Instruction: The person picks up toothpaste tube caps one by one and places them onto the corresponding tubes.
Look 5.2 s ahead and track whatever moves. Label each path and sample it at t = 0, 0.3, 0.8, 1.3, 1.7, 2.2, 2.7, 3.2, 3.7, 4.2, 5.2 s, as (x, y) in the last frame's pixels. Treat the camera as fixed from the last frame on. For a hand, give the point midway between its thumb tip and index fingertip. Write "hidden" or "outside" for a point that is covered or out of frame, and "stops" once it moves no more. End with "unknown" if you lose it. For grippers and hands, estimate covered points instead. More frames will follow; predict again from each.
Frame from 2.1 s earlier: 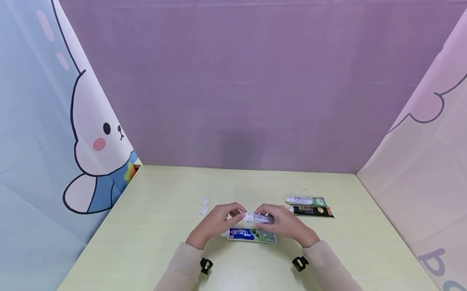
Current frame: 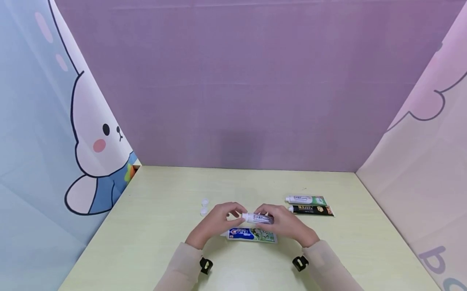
white and green toothpaste tube: (265, 219) (265, 219) (265, 219) (264, 219) (264, 218) (265, 219) (264, 218) (258, 216) (255, 216) (251, 216) (249, 218)
small white toothpaste cap: (244, 217) (244, 217) (244, 216) (244, 216) (244, 215) (244, 218) (244, 216) (236, 213) (233, 213) (229, 214) (228, 218)
left hand: (245, 217) (244, 218) (245, 216) (244, 217) (245, 216) (250, 219) (249, 217) (242, 215) (239, 215) (235, 216) (231, 218)
right hand: (253, 223) (253, 222) (252, 222) (252, 223) (253, 222) (254, 223) (254, 223) (264, 220) (271, 222) (265, 221) (263, 221)

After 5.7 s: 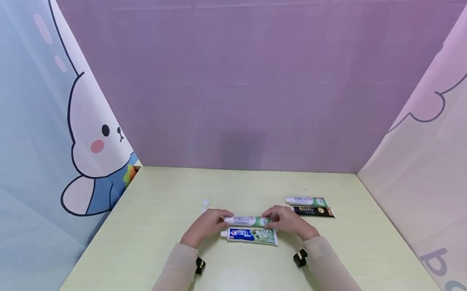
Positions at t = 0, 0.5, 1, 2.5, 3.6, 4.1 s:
left hand: (229, 221) (228, 220) (228, 218) (214, 211) (206, 208) (205, 208)
right hand: (262, 223) (262, 223) (264, 222) (300, 211) (297, 212) (294, 212)

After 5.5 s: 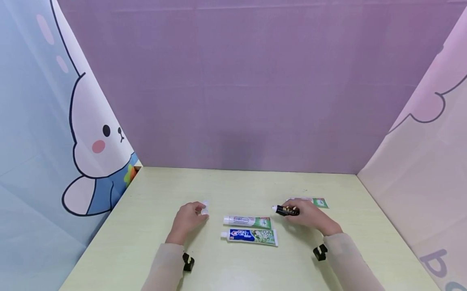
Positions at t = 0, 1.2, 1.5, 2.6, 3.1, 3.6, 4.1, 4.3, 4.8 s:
black toothpaste tube: (295, 211) (291, 212) (288, 212) (276, 213) (272, 214) (267, 215) stops
small white toothpaste cap: (204, 211) (206, 206) (209, 206) (229, 207) (240, 211) (243, 214) stops
left hand: (205, 213) (207, 206) (210, 207) (232, 208) (241, 213) (244, 215) stops
right hand: (283, 214) (278, 215) (276, 215) (263, 217) (258, 218) (254, 218) stops

